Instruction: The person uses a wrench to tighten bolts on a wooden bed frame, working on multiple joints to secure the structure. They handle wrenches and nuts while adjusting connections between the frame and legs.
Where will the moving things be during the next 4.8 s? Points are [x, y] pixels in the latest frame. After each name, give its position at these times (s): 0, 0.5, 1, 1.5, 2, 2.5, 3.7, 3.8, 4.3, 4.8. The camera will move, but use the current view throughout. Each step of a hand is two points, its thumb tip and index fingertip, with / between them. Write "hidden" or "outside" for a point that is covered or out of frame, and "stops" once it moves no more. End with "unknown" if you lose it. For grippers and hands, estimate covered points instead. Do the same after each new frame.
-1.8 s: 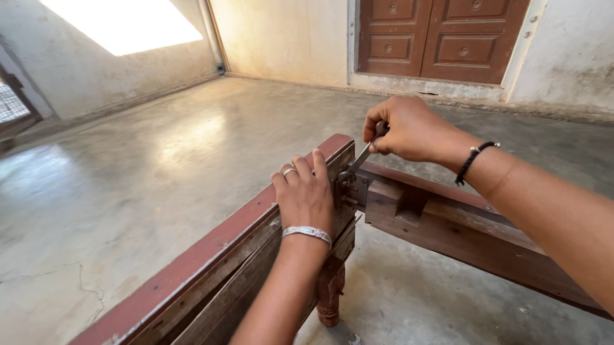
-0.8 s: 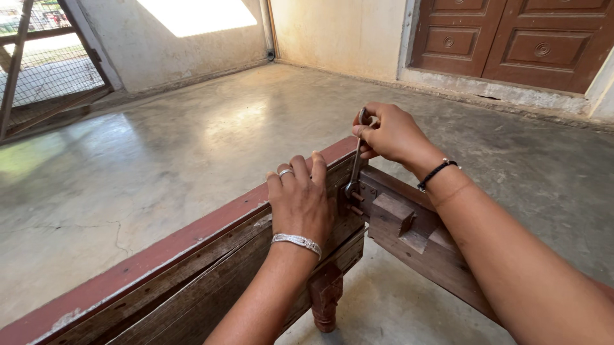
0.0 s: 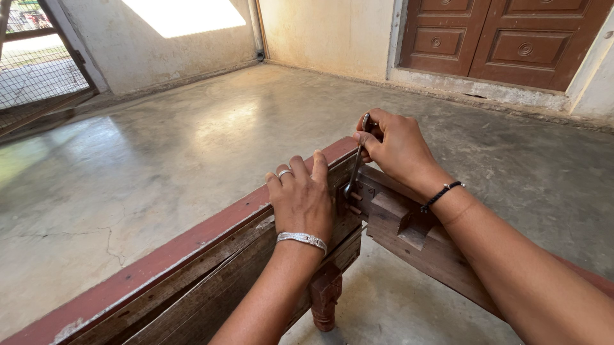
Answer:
steel open-ended wrench: [358, 157] [358, 157] [362, 153] [354, 149] [368, 144] [363, 138] [358, 143] [357, 145] [350, 148] [349, 149]
right hand: [356, 134]/[361, 136] [357, 134]/[362, 135] [364, 130]/[365, 132] [348, 122]/[348, 126] [362, 115]/[369, 118] [366, 102]/[364, 110] [344, 116]/[354, 128] [345, 116]/[352, 127] [332, 121]/[342, 132] [330, 123]/[341, 135]

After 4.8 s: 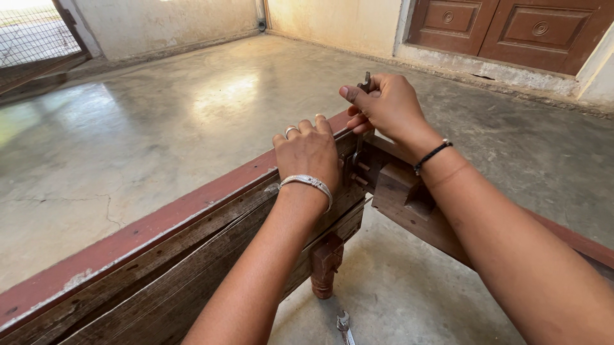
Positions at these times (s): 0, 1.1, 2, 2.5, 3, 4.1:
steel open-ended wrench: [362, 119] [353, 119] [361, 130] [362, 131] [362, 127] [364, 116]
left hand: [329, 154]/[316, 116] [324, 148]/[316, 116] [323, 148]/[317, 118] [326, 147]/[318, 124] [326, 146]/[320, 131] [328, 139]/[323, 122]
right hand: [343, 89]/[355, 104] [336, 107]/[350, 110] [348, 123]/[362, 114] [350, 125]/[364, 116] [350, 125]/[363, 112] [349, 106]/[358, 108]

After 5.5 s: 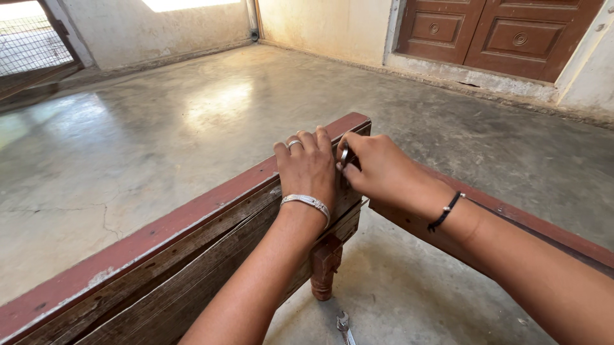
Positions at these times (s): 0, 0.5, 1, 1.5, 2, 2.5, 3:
steel open-ended wrench: [346, 159] [342, 177] [340, 193] [340, 192] [340, 172] [342, 179] hidden
left hand: [322, 156]/[316, 123] [322, 156]/[321, 119] [311, 184]/[317, 130] [308, 180]/[316, 130] [309, 169]/[317, 134] [304, 170]/[319, 136] [314, 162]/[320, 140]
right hand: [344, 165]/[342, 154] [353, 182]/[350, 172] [333, 218]/[323, 209] [331, 218]/[324, 208] [334, 185]/[337, 171] [340, 189]/[339, 179] [332, 183]/[324, 185]

